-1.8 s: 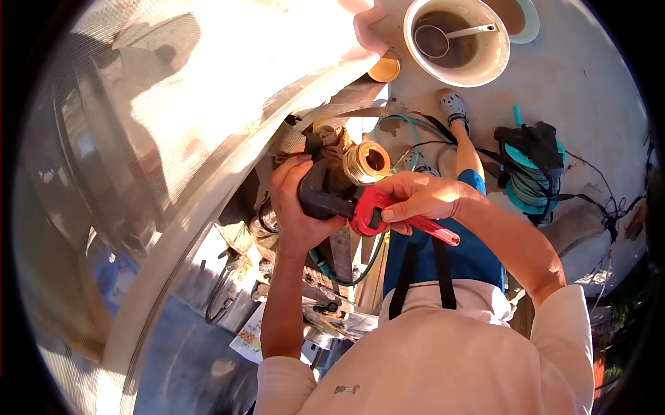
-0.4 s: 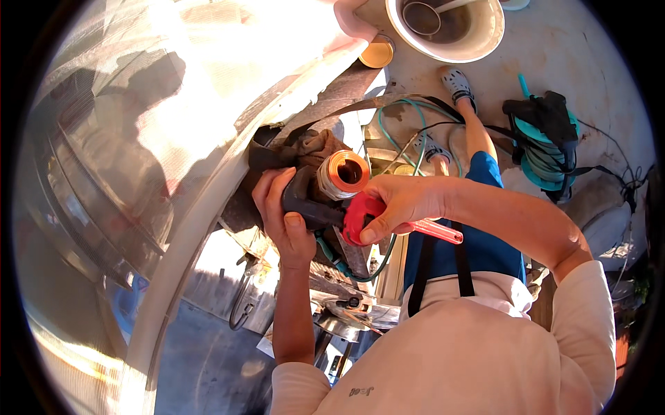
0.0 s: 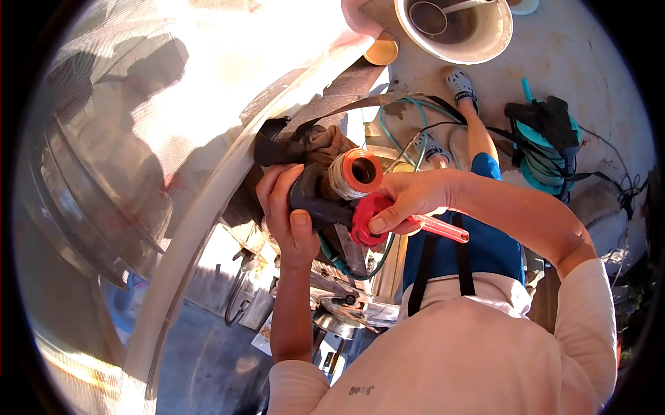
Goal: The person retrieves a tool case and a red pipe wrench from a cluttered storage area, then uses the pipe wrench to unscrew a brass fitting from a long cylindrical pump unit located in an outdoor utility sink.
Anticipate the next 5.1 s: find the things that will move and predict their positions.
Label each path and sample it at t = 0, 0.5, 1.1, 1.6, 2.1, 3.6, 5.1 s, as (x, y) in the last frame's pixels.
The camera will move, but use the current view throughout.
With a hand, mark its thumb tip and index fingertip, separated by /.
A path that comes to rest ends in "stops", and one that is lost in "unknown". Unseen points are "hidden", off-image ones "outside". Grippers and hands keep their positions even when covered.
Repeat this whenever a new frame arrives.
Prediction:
red pipe wrench: (374, 219) (375, 218) (377, 219) (375, 217) (375, 217) (380, 214) (386, 181)
long steel cylindrical pump with brass fitting: (320, 187) (320, 187) (319, 188) (320, 190) (320, 191) (318, 192) (286, 242)
left hand: (299, 211)/(296, 166) (299, 209)/(300, 165) (294, 197)/(299, 160) (301, 207)/(303, 166) (310, 204)/(309, 165) (304, 194)/(310, 157) (320, 203)/(295, 153)
right hand: (372, 231)/(374, 235) (371, 232)/(375, 229) (364, 234)/(370, 242) (377, 237)/(373, 237) (376, 235)/(353, 218) (376, 234)/(380, 227) (407, 178)/(416, 170)

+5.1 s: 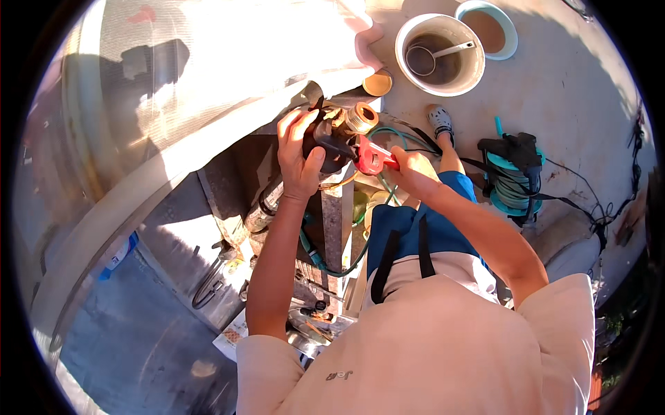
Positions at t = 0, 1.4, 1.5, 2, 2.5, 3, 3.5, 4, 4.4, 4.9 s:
red pipe wrench: (372, 157) (362, 153) (364, 153) (375, 166) (380, 169) (384, 168) (400, 165) (394, 172) (407, 168) (405, 153)
left hand: (326, 147)/(312, 116) (347, 144)/(309, 125) (348, 145)/(310, 125) (333, 141)/(310, 130) (338, 141)/(306, 127) (333, 139)/(309, 127) (339, 141)/(320, 121) (337, 148)/(324, 128) (353, 160)/(323, 129) (350, 154)/(322, 123)
right hand: (387, 168)/(395, 162) (365, 168)/(389, 168) (366, 168)/(391, 166) (381, 183)/(396, 187) (386, 185)/(403, 189) (392, 191)/(408, 186) (405, 188)/(421, 181) (401, 198)/(410, 191) (413, 198)/(421, 190) (417, 181)/(421, 169)

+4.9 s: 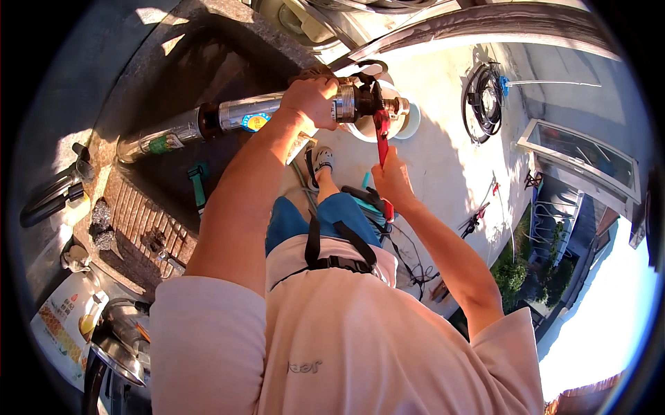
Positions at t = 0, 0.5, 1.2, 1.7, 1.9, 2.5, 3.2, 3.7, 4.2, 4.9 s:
red pipe wrench: (382, 143) (386, 149) (384, 149) (374, 143) (369, 139) (362, 137) (360, 136) (347, 144) (352, 135) (423, 148)
long steel cylindrical pump with brass fitting: (241, 114) (242, 115) (241, 116) (242, 114) (248, 109) (242, 109) (246, 105) (261, 100) (287, 97) (244, 108)
right hand: (379, 165)/(386, 158) (377, 174)/(378, 160) (374, 168)/(380, 176) (367, 169)/(372, 174) (363, 167)/(367, 171) (358, 166)/(363, 169) (358, 166)/(363, 169) (348, 175)/(355, 173) (355, 167)/(363, 163) (407, 179)/(405, 174)

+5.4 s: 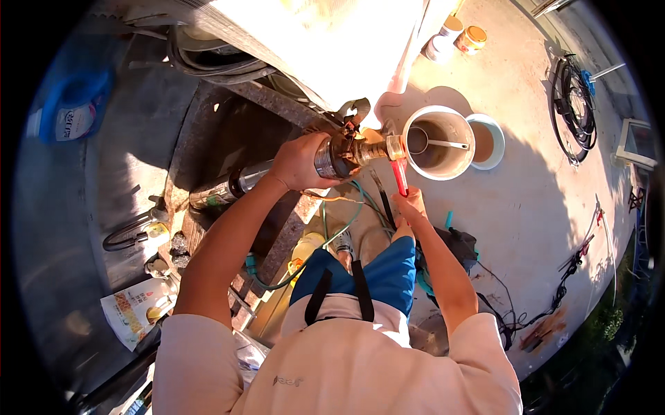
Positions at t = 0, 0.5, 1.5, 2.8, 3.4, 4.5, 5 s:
red pipe wrench: (398, 169) (365, 142) (354, 179) (367, 165) (365, 163) (368, 156) (367, 154)
long steel cylindrical pump with brass fitting: (258, 176) (271, 165) (303, 163) (303, 176) (309, 168) (300, 176) (304, 172)
left hand: (336, 180)/(329, 136) (329, 186)/(325, 140) (331, 189)/(331, 142) (318, 183)/(319, 155) (325, 172)/(331, 153) (311, 176)/(315, 160) (318, 179)/(319, 157)
right hand: (393, 195)/(398, 200) (369, 168)/(370, 162) (372, 179)/(375, 167) (385, 171)/(375, 168) (376, 168)/(373, 171) (374, 160)/(363, 151) (373, 151)/(367, 153)

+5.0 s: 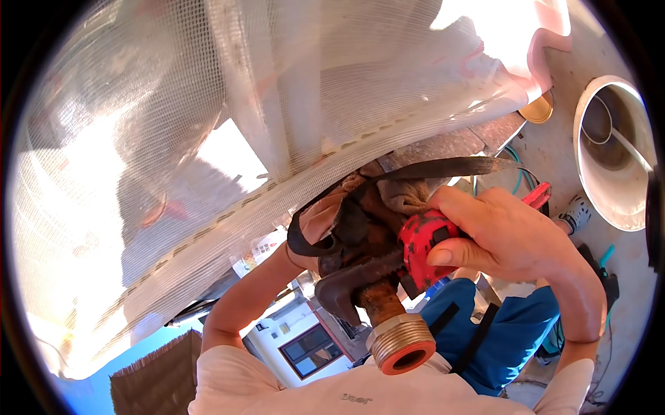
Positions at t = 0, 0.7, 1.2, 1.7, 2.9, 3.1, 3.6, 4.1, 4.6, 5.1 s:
long steel cylindrical pump with brass fitting: (338, 239) (344, 244) (347, 246) (350, 245) (350, 258) (350, 259) (350, 260) (352, 256) (352, 242) (357, 248)
left hand: (367, 242)/(376, 204) (329, 319)/(336, 247) (326, 331)/(331, 265) (332, 323)/(338, 259) (335, 323)/(345, 260) (338, 320)/(348, 259) (341, 332)/(350, 271) (338, 326)/(346, 264) (333, 323)/(334, 257) (343, 326)/(351, 255)
right hand: (428, 262)/(452, 222) (428, 261)/(442, 218) (433, 255)/(431, 233) (431, 265)/(436, 231) (441, 284)/(442, 239) (436, 279)/(435, 236) (441, 256)/(444, 237) (435, 276)/(434, 234) (428, 269)/(432, 238) (443, 276)/(442, 242)

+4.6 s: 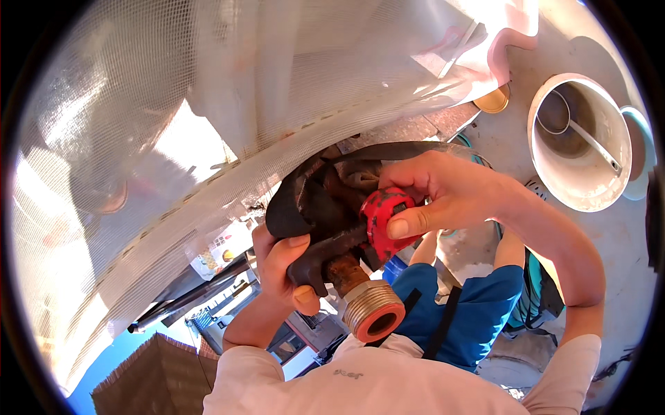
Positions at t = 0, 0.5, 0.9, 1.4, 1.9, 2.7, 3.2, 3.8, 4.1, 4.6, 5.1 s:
red pipe wrench: (391, 222) (394, 224) (398, 225) (409, 213) (410, 201) (466, 161) (463, 183) (475, 202) (475, 193) (461, 204) (468, 201)
long steel cylindrical pump with brass fitting: (315, 220) (322, 224) (300, 226) (265, 236) (256, 247) (272, 219) (273, 207) (280, 186) (278, 189) (270, 197) (278, 188)
left hand: (302, 302)/(298, 235) (314, 302)/(317, 230) (307, 305)/(305, 236) (317, 279)/(307, 215) (318, 259)/(319, 212) (366, 213)/(306, 172) (368, 204)/(314, 164) (375, 211)/(327, 160) (374, 210)/(328, 163) (371, 215)/(318, 171) (376, 208)/(325, 158)
right hand: (392, 242)/(392, 215) (407, 248)/(402, 218) (444, 233)/(455, 200) (440, 223)/(465, 199) (443, 222)/(464, 200) (472, 204)/(473, 191) (462, 230)/(466, 220) (472, 250)/(472, 248) (471, 244)/(473, 245) (460, 251)/(468, 250) (463, 251)/(471, 240)

